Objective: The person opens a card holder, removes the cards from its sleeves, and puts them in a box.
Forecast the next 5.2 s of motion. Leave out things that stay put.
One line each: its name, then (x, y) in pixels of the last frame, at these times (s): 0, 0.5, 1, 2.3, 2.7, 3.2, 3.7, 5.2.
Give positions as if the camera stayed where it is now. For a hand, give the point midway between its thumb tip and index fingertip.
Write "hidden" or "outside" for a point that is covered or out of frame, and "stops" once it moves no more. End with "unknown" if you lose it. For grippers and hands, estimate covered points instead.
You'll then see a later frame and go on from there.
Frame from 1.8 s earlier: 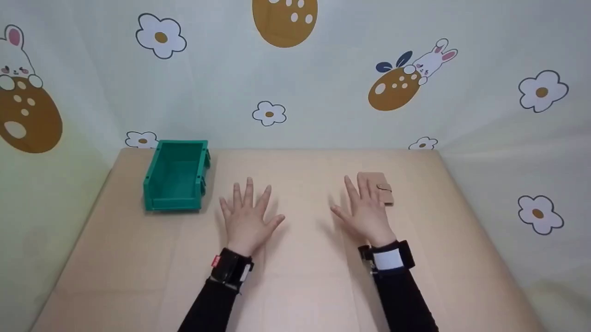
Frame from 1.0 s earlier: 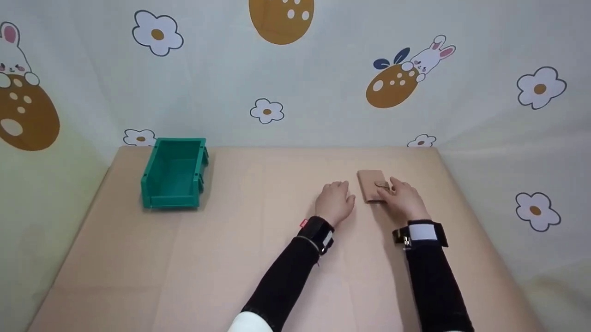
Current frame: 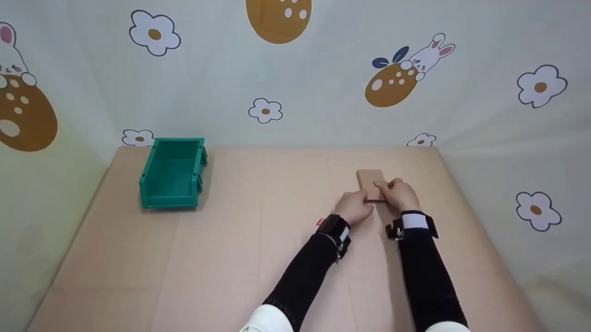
tan card holder: (371, 184) (372, 187) (356, 187) (294, 208) stops
left hand: (364, 208) (361, 204) (342, 194) (279, 215) stops
right hand: (381, 188) (378, 195) (364, 193) (303, 214) (303, 213) (303, 213) (303, 213) (295, 205)

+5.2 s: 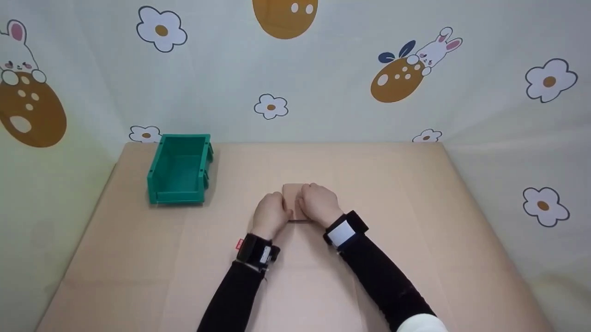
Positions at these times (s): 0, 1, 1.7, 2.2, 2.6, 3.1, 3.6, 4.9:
right hand: (301, 201) (301, 202) (302, 201) (314, 195) (322, 198) (323, 203) (317, 207) (319, 202)

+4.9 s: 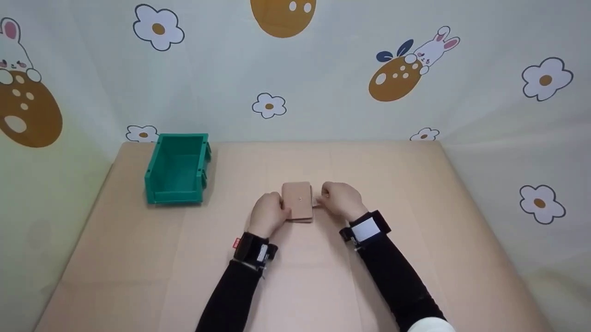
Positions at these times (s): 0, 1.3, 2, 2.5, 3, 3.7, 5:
tan card holder: (297, 201) (305, 190) (304, 200) (296, 201) (290, 202) stops
left hand: (281, 213) (310, 204) (296, 203) (270, 203) (255, 211) (252, 217) (255, 218)

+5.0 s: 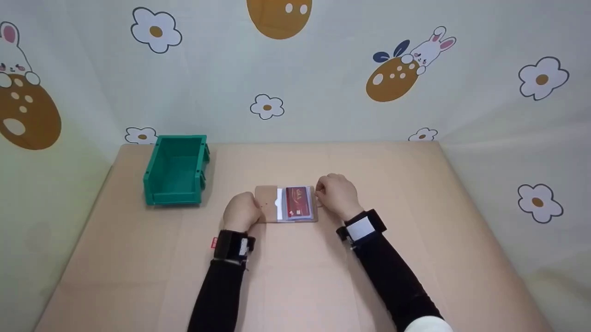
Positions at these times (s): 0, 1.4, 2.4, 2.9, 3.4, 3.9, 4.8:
left hand: (254, 219) (254, 217) (273, 208) (279, 207) stops
right hand: (315, 195) (304, 204) stops

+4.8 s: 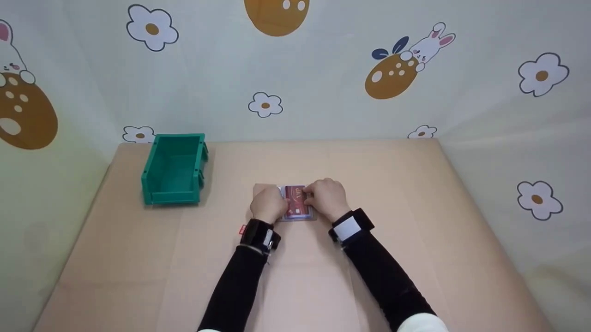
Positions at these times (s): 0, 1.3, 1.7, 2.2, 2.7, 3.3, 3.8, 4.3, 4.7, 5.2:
red VIP card: (295, 200) (292, 200) (288, 201) (285, 200) (282, 200) (279, 200) (278, 200) (281, 188) (279, 177) (237, 163)
left hand: (281, 204) (278, 203) (272, 204) (270, 202) (268, 203) (264, 203) (261, 203) (266, 193) (263, 180) (219, 164)

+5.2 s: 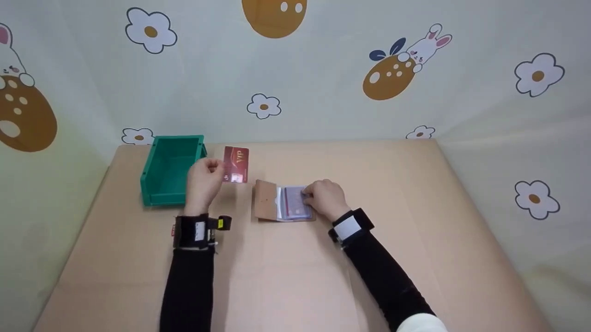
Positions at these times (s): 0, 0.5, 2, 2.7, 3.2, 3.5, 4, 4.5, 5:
red VIP card: (235, 164) (193, 162) (182, 180) stops
left hand: (218, 166) (174, 164) (164, 173) (199, 179) (238, 190) (250, 194) (252, 202) (251, 208) (250, 208)

